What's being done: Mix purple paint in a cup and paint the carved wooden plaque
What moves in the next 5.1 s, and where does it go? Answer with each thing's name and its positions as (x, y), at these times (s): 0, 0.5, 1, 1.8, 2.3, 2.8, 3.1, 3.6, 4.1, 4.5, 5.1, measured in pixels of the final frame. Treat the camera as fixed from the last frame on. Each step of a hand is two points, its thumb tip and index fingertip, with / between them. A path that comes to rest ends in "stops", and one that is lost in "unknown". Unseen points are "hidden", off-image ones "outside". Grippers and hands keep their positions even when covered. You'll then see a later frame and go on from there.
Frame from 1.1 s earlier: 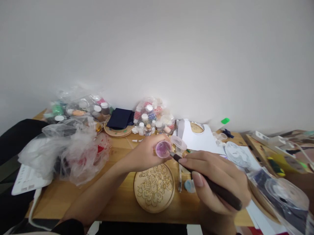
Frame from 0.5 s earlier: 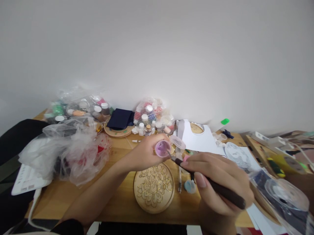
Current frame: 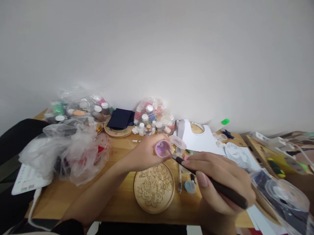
palette knife with dark wooden handle: (205, 178) (206, 176) (204, 176) (203, 174) (204, 174) (205, 176) (204, 175) (207, 178) (204, 176) (201, 177) (195, 169)
left hand: (173, 156)/(170, 150) (173, 156)/(169, 150) (174, 154)/(168, 149) (175, 155)/(168, 150) (172, 153)/(167, 150) (167, 153)/(166, 152) (167, 153)/(165, 152) (168, 154)/(166, 152) (168, 153)/(166, 152) (166, 152)/(166, 152) (163, 150)/(163, 149)
right hand: (196, 168)/(184, 167) (196, 169)/(183, 166) (193, 170)/(182, 166) (194, 171)/(181, 166) (194, 168)/(183, 165) (195, 169)/(182, 166) (197, 169)/(183, 167) (196, 170)/(184, 167) (193, 168)/(182, 167) (192, 168)/(182, 169) (186, 166)/(176, 163)

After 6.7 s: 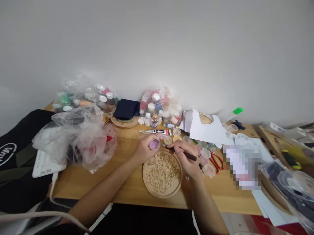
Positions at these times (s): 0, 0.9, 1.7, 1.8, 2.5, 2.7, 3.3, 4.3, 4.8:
palette knife with dark wooden handle: (177, 149) (188, 146) (173, 156) stops
left hand: (159, 144)/(159, 143) (167, 146)/(164, 142) (159, 149)/(160, 147) (160, 149)/(161, 148) (159, 148)/(159, 147) stops
right hand: (175, 146)/(167, 150) (189, 143)/(184, 144) (172, 153)/(164, 154) stops

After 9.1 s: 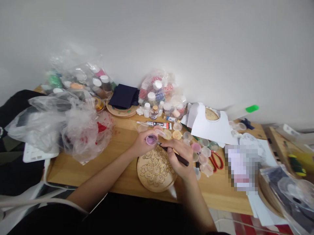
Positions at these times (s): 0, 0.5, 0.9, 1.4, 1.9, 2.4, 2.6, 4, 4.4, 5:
small plastic cup of purple paint: (151, 139) (152, 139) (151, 139) (152, 141) (152, 141) (153, 140) (152, 139) (133, 119) (136, 119) (146, 124)
left hand: (158, 142)/(157, 141) (158, 142)/(157, 141) (157, 143)/(156, 141) (158, 144)/(157, 142) (159, 143)/(157, 142) (159, 143)/(157, 141) (161, 142)/(159, 141) (155, 128)/(146, 124) (156, 129)/(149, 124) (160, 131)/(156, 129)

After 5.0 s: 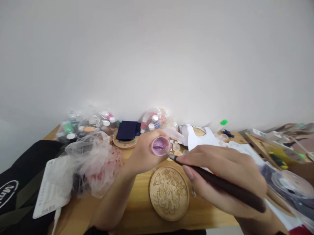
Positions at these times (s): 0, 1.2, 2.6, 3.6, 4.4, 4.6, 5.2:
palette knife with dark wooden handle: (205, 175) (210, 170) (213, 175) (210, 173) (215, 180) (213, 178) (219, 184)
right hand: (187, 167)/(181, 163) (192, 162)/(186, 163) (191, 162)/(186, 165) (191, 162)/(186, 165) (192, 163)/(188, 168) (192, 165)/(187, 169) (195, 166)/(189, 175)

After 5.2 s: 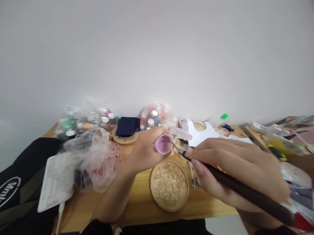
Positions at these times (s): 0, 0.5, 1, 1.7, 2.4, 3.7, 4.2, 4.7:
palette knife with dark wooden handle: (220, 176) (222, 184) (223, 183) (222, 184) (220, 186) (213, 145) (221, 159) (219, 177)
right hand: (195, 159)/(189, 168) (195, 164)/(189, 171) (194, 163)/(191, 171) (193, 165)/(189, 171) (190, 166)/(186, 172) (207, 132)/(200, 143) (202, 150)/(198, 151) (198, 162)/(193, 165)

